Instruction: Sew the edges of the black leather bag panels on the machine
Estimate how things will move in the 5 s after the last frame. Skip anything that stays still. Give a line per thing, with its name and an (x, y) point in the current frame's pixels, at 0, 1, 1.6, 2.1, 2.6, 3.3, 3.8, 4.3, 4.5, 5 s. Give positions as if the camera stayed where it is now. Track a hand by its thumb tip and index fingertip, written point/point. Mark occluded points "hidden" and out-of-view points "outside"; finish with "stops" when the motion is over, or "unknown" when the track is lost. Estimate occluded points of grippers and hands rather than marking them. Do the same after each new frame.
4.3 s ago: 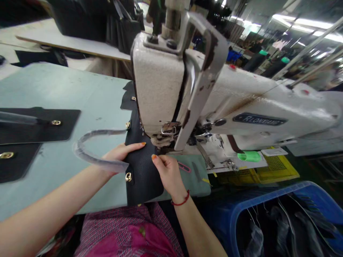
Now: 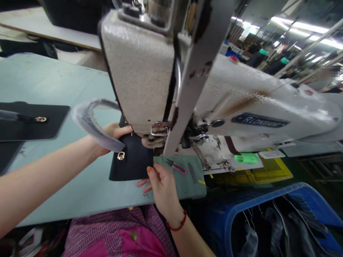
black leather bag panel with plastic-wrapped handle: (133, 143) (135, 149) (134, 149) (135, 147) (132, 142) (124, 138) (118, 149) (111, 161) (111, 158) (111, 163)
left hand: (139, 122)/(138, 123) (141, 166)/(141, 165) (141, 172)/(137, 181) (143, 168)/(140, 177) (144, 155)/(139, 168) (145, 145)/(135, 155) unknown
right hand: (148, 166)/(140, 167) (150, 176)/(141, 179) (150, 171)/(144, 185) (152, 167)/(147, 181) (153, 158)/(145, 168) (149, 181)/(145, 187) (151, 181)/(146, 187) (160, 163)/(154, 168) (145, 153)/(151, 169) (144, 156)/(149, 171)

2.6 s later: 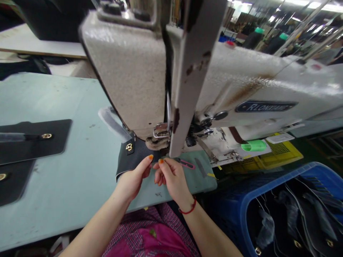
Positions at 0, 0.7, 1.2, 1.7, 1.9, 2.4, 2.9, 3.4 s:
black leather bag panel with plastic-wrapped handle: (137, 146) (128, 143) (124, 155) (120, 167) (120, 165) (121, 170) (125, 177) (126, 172)
left hand: (151, 157)/(148, 170) (150, 147)/(142, 158) unknown
right hand: (160, 159)/(154, 170) (160, 181)/(157, 188) (162, 180)/(158, 187) (168, 162)/(163, 168) (152, 155)/(160, 170) (151, 158)/(158, 172) (155, 151)/(165, 165) (159, 161)/(166, 173)

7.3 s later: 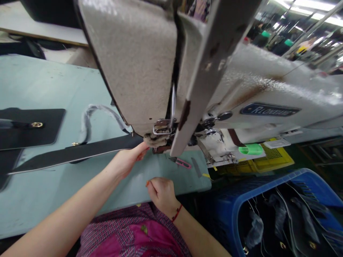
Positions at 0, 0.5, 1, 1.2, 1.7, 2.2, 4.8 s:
black leather bag panel with plastic-wrapped handle: (83, 151) (94, 169) (104, 186) (98, 195) (96, 198) (132, 207) (141, 197)
right hand: (149, 183)/(149, 191) (150, 183)/(150, 191) (156, 176)/(152, 183) (159, 163)/(151, 167) (144, 150)/(139, 162) (150, 151)/(155, 165) unknown

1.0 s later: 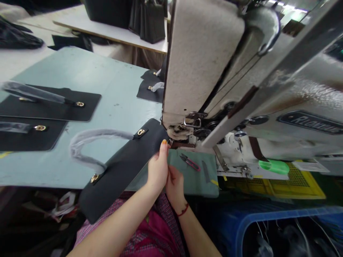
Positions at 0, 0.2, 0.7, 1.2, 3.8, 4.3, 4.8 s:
black leather bag panel with plastic-wrapped handle: (123, 166) (121, 172) (117, 175) (144, 191) (152, 185) (141, 195) (130, 204)
left hand: (166, 146)/(169, 157) (159, 168)/(162, 175) unknown
right hand: (166, 170)/(161, 176) (172, 158)/(164, 160) (161, 142)/(154, 153) (166, 145)/(168, 158) unknown

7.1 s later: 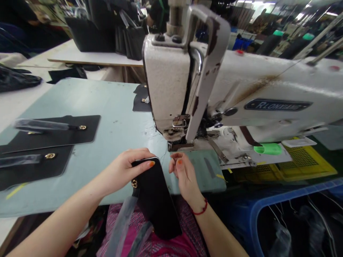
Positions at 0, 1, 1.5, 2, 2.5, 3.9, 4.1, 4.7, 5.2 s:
pink-handled thread snips: (176, 166) (165, 160) (169, 158) (167, 158) (170, 157) (166, 158) stops
left hand: (154, 163)/(157, 165) (155, 161)/(159, 162) (157, 161)/(162, 162) (158, 162)/(162, 164) (159, 162)/(163, 164) (164, 163)/(162, 165) stops
right hand: (174, 161)/(169, 160) (164, 160)/(162, 161) (167, 159)/(166, 160) (165, 160)/(166, 161) (169, 158)/(171, 160) stops

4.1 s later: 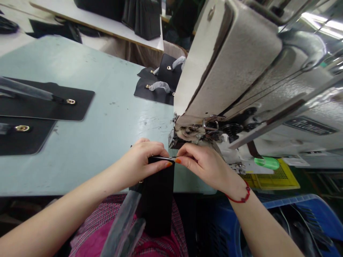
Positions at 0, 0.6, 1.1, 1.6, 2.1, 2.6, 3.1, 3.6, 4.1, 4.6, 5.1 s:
black leather bag panel with plastic-wrapped handle: (157, 195) (157, 195) (157, 195) (157, 194) (156, 196) (157, 194) (158, 193) (157, 193) (155, 193) (156, 191) (145, 183)
pink-handled thread snips: (177, 158) (179, 159) (178, 159) (177, 158) (182, 162) (182, 160) (177, 160) (176, 159) (186, 153) (174, 169) (168, 182)
left hand: (170, 162)/(165, 164) (170, 162)/(166, 164) (170, 162)/(166, 164) (170, 162)/(166, 163) (167, 158)/(167, 160) (165, 159)/(161, 157) (168, 167)/(165, 168) (169, 167)/(165, 168) (164, 163)/(160, 165) (155, 155)/(156, 155) (126, 139)/(129, 137)
right hand: (177, 159)/(179, 161) (177, 158)/(178, 161) (176, 159)/(179, 161) (176, 156)/(178, 159) (171, 162)/(172, 164) (172, 160)/(173, 163) (175, 160)/(177, 160) (174, 159)/(176, 162) (182, 153)/(178, 153) (160, 167)/(161, 171) (153, 184)/(161, 192)

